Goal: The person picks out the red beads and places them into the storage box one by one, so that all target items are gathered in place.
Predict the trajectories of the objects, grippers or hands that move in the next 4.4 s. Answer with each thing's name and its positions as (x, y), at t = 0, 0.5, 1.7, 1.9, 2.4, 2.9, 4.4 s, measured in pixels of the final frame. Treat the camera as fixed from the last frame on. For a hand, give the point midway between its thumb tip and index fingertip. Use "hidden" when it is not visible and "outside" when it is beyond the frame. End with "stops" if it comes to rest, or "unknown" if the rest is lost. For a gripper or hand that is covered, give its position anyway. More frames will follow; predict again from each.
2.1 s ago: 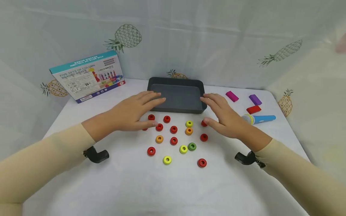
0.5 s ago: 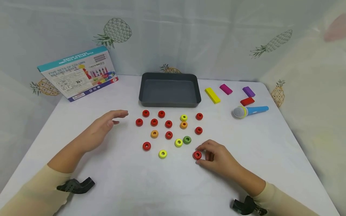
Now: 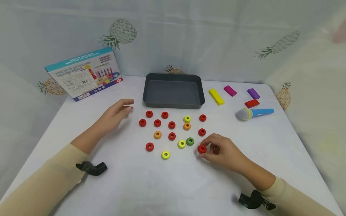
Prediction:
red bead: (202, 149) (190, 93) (177, 90) stops
red bead: (202, 133) (202, 133) (202, 133) (202, 133) (202, 133) (204, 129) (185, 93)
left hand: (132, 104) (143, 89) stops
right hand: (202, 152) (191, 95) (189, 89) (204, 104) (204, 135) (203, 131) (189, 87)

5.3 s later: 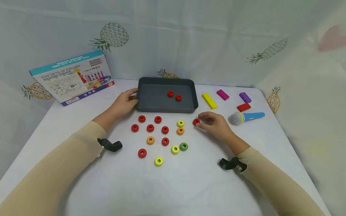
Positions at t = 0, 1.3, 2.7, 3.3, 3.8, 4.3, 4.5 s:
red bead: (196, 122) (176, 95) (168, 102) stops
red bead: (165, 142) (165, 142) (165, 142) (165, 142) (165, 142) (169, 125) (177, 106)
right hand: (199, 121) (176, 96) (174, 104) (165, 140) (163, 142) (168, 125) (176, 106)

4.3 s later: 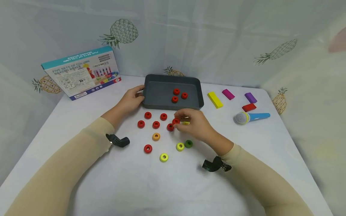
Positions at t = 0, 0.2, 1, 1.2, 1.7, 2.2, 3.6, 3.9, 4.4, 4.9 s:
red bead: (176, 122) (183, 104) stops
red bead: (170, 127) (170, 127) (170, 127) (170, 127) (170, 127) (170, 127) (184, 85) (185, 87) stops
right hand: (175, 122) (183, 104) (183, 101) (185, 97) (177, 115) (168, 126) (184, 84) (184, 86) (179, 83) (149, 134)

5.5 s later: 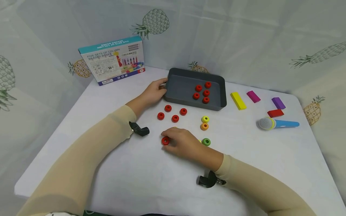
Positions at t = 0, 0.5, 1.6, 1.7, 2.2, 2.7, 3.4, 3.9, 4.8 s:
red bead: (165, 141) (171, 130) (187, 90) stops
red bead: (183, 112) (183, 112) (183, 112) (183, 112) (183, 112) (183, 112) (185, 110) (193, 80) (191, 83)
right hand: (162, 143) (169, 132) (184, 90) (184, 88) (187, 93) (184, 114) (183, 111) (191, 79) (192, 78)

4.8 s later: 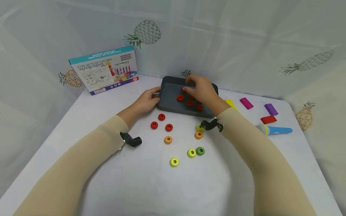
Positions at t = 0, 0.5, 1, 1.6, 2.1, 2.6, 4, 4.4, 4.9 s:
red bead: (169, 128) (169, 128) (169, 128) (175, 99) (174, 89) stops
red bead: (154, 125) (154, 125) (154, 125) (154, 125) (154, 125) (154, 125) (155, 122) (169, 96) (169, 97)
right hand: (185, 86) (170, 124) (168, 130) (174, 100) (174, 88) (174, 87) (152, 123) (166, 97) (167, 100)

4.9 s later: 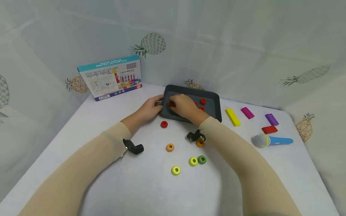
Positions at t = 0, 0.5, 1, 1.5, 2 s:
right hand: (170, 107) (171, 101) (164, 124) (161, 127) (163, 123)

